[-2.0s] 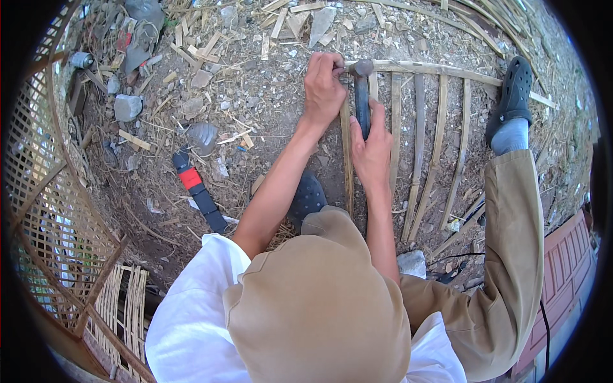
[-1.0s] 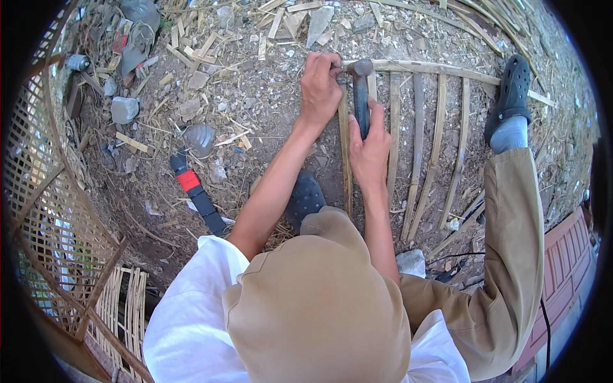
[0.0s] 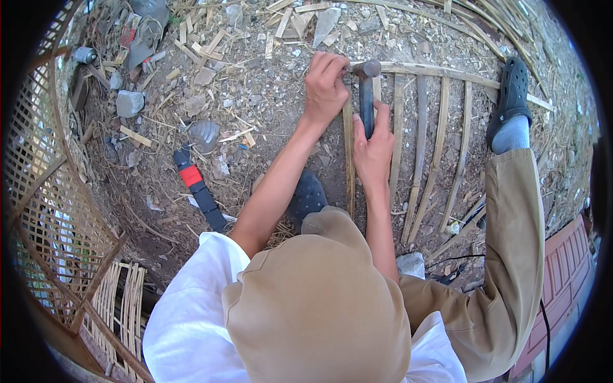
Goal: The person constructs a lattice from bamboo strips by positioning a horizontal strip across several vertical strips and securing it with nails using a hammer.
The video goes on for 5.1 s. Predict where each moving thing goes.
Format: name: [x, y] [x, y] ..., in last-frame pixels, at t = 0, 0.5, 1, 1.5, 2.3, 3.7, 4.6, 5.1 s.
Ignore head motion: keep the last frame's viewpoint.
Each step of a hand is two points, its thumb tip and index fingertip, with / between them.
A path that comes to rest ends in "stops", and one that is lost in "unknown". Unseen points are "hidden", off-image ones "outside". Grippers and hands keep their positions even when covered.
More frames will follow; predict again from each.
left hand: [336, 72]/[345, 64] [332, 66]/[329, 61] [344, 72]/[344, 65] stops

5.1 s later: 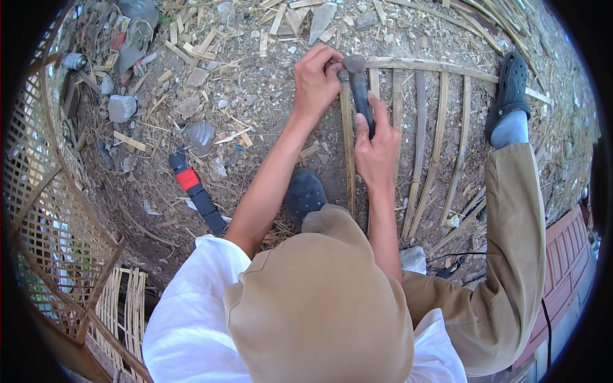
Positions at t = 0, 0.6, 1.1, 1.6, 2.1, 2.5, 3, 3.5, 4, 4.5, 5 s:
hammer with dark handle: [359, 92] [361, 91] [374, 84] [360, 90] [379, 89] stops
left hand: [336, 65]/[339, 60] [338, 63]/[341, 58] [338, 64]/[342, 58] [334, 63]/[340, 57] [338, 63]/[340, 59] [335, 48]/[332, 43] [345, 51]/[358, 48] [338, 47]/[351, 39] [318, 61]/[313, 46] [334, 63]/[332, 55] [335, 64]/[336, 59]
right hand: [360, 116]/[370, 96] [362, 117]/[370, 97] [367, 112]/[376, 92] [361, 119]/[369, 97] [372, 111]/[385, 98] [372, 109]/[383, 100] stops

